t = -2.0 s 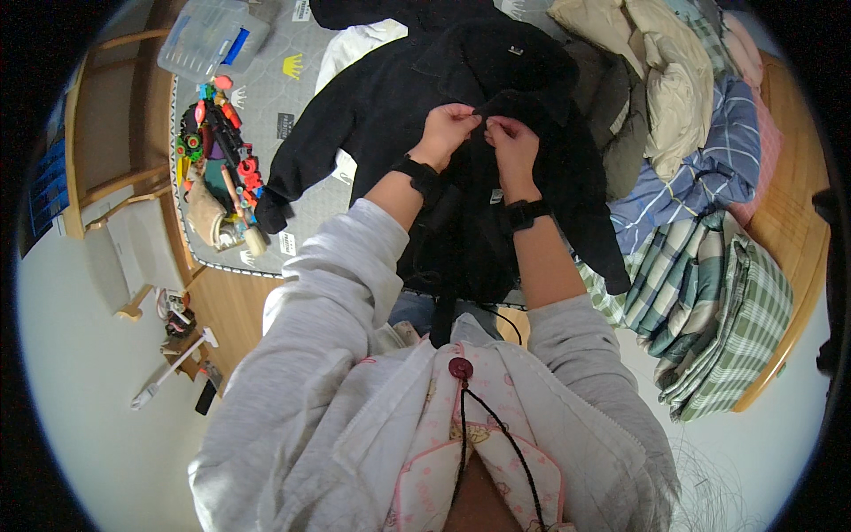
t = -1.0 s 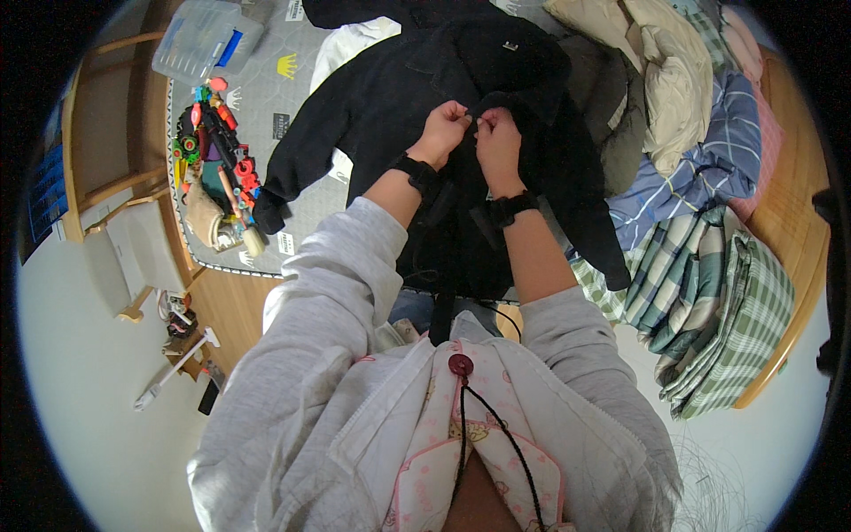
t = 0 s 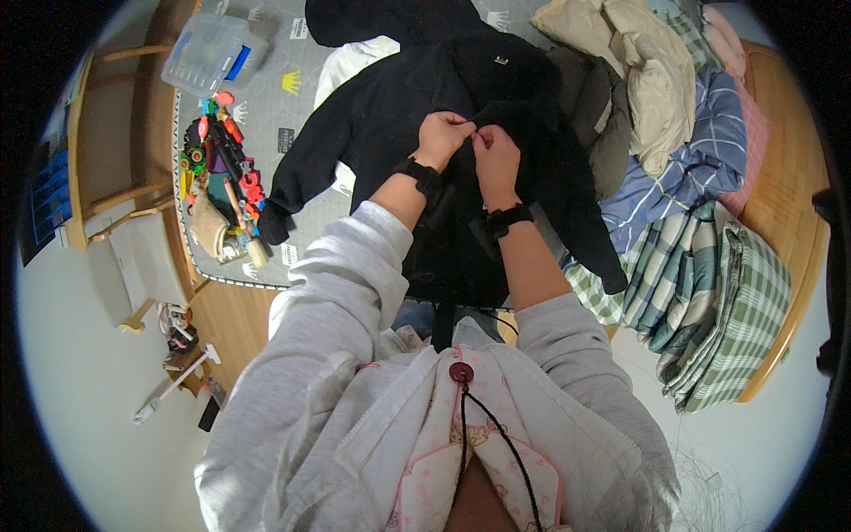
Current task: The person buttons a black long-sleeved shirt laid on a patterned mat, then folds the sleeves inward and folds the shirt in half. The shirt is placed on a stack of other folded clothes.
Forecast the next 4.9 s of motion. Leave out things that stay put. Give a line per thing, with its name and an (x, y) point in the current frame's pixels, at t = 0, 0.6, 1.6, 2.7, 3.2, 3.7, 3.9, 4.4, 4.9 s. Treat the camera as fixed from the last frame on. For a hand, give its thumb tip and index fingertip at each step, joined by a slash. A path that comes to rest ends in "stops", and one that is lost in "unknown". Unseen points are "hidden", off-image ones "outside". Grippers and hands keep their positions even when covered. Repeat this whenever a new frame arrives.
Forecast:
black long-sleeved button-up shirt: (461, 162) (463, 166) (463, 164) (462, 167) (463, 166) (457, 176) (456, 180) (456, 181) (461, 173)
left hand: (472, 125)/(468, 128) (474, 125)/(471, 127) (471, 132)/(467, 128) (471, 138)/(472, 132) (469, 172)/(474, 162) (458, 187)/(464, 178) (459, 187)/(467, 178) (456, 192)/(481, 192) (458, 184)/(464, 174)
right hand: (478, 135)/(482, 133) (482, 133)/(486, 132) (479, 130)/(484, 135) (483, 135)/(479, 144) (475, 178)/(483, 175) (465, 204)/(471, 197) (465, 207)/(477, 198) (475, 191)/(492, 182) (495, 177)/(501, 172)

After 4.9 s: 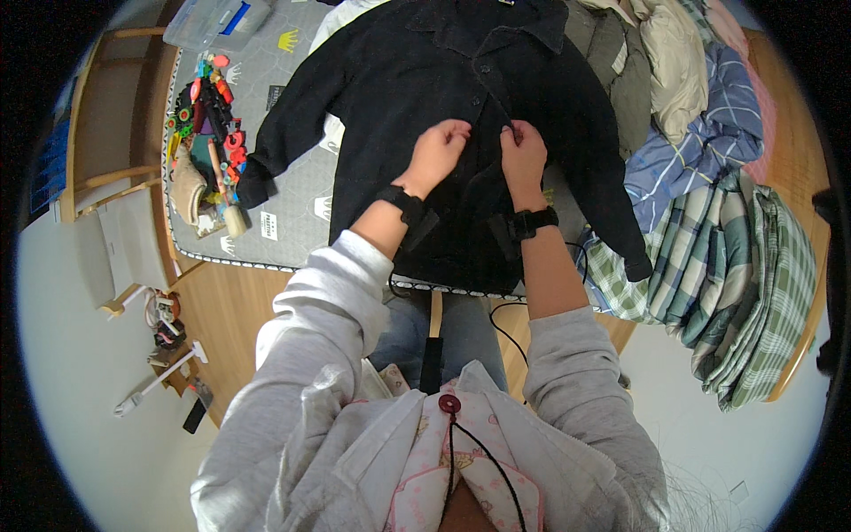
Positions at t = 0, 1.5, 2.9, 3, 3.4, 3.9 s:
left hand: (461, 135)/(468, 126) (468, 121)/(466, 116) stops
right hand: (505, 127)/(510, 124) (476, 125)/(485, 119) (478, 127)/(477, 125) (476, 127)/(476, 125) stops

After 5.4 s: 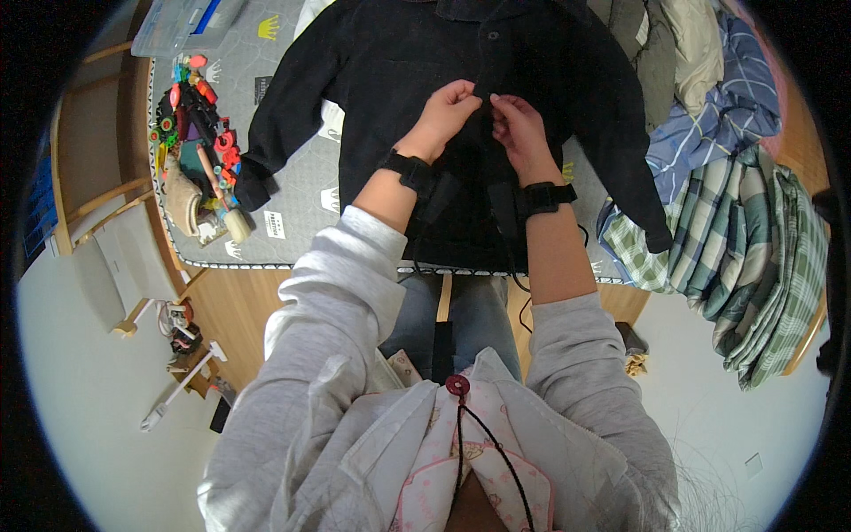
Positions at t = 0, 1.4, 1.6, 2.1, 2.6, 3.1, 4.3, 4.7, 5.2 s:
left hand: (482, 101)/(481, 100) (466, 153)/(470, 138) (467, 155)/(468, 138) (464, 161)/(471, 150) (457, 172)/(464, 165) (468, 137)/(471, 123) (475, 147)/(473, 142) (476, 153)/(475, 147) (478, 154)/(477, 148)
right hand: (495, 95)/(495, 101) (502, 166)/(508, 153) (520, 156)/(525, 148) (487, 133)/(532, 133) (515, 137)/(525, 130) (512, 141)/(506, 138) (519, 145)/(512, 142) (501, 158)/(503, 153) (487, 159)/(491, 153)

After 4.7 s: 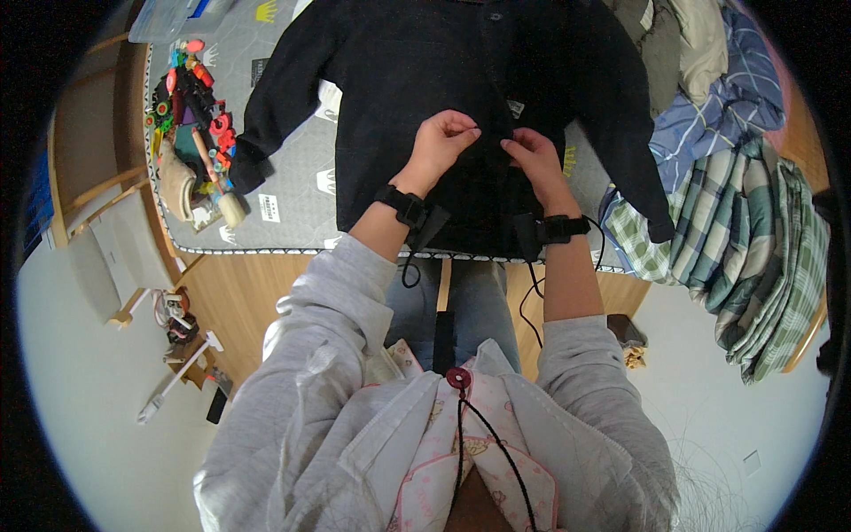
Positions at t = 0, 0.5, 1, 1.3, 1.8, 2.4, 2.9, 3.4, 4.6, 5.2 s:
left hand: (477, 134)/(475, 128) (478, 135)/(478, 129) (479, 135)/(479, 129) (476, 133)/(477, 126) (472, 126)/(477, 123) (475, 125)/(471, 127) (473, 123)/(469, 125) (473, 127)/(470, 133) (453, 143)/(462, 148) (460, 191)/(465, 175)
right hand: (502, 140)/(504, 135) (488, 139)/(492, 134) (494, 137)/(497, 133) (498, 138)/(495, 132) (485, 131)/(483, 127) (480, 132)/(485, 128) (482, 132)/(487, 129) (480, 130)/(484, 130) (481, 158)/(489, 148) (518, 156)/(517, 155)

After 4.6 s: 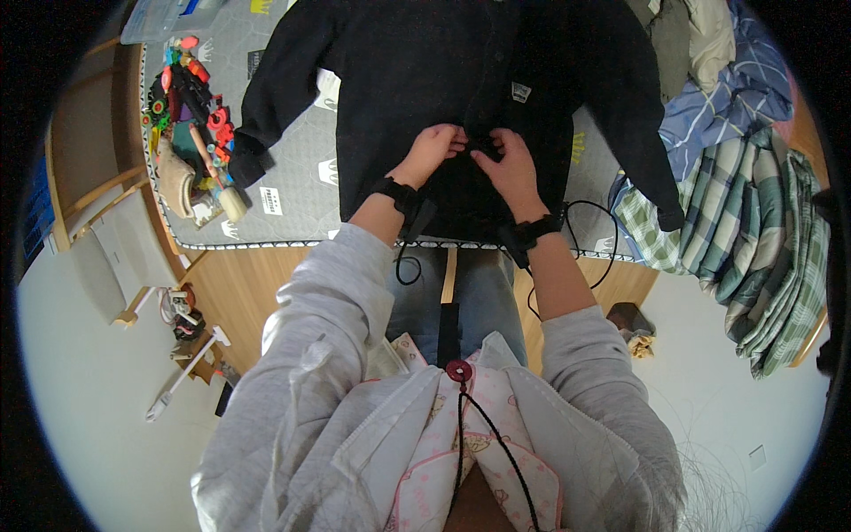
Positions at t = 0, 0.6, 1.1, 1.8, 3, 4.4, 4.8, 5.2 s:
left hand: (458, 129)/(467, 135) (466, 179)/(471, 163) (467, 176)/(464, 167) (468, 144)/(462, 133) (465, 153)/(460, 154) (473, 165)/(474, 162) stops
right hand: (487, 145)/(495, 134) (525, 142)/(524, 141) (512, 159)/(513, 150) (512, 153)/(510, 146) (508, 160)/(505, 153) (484, 170)/(492, 159) stops

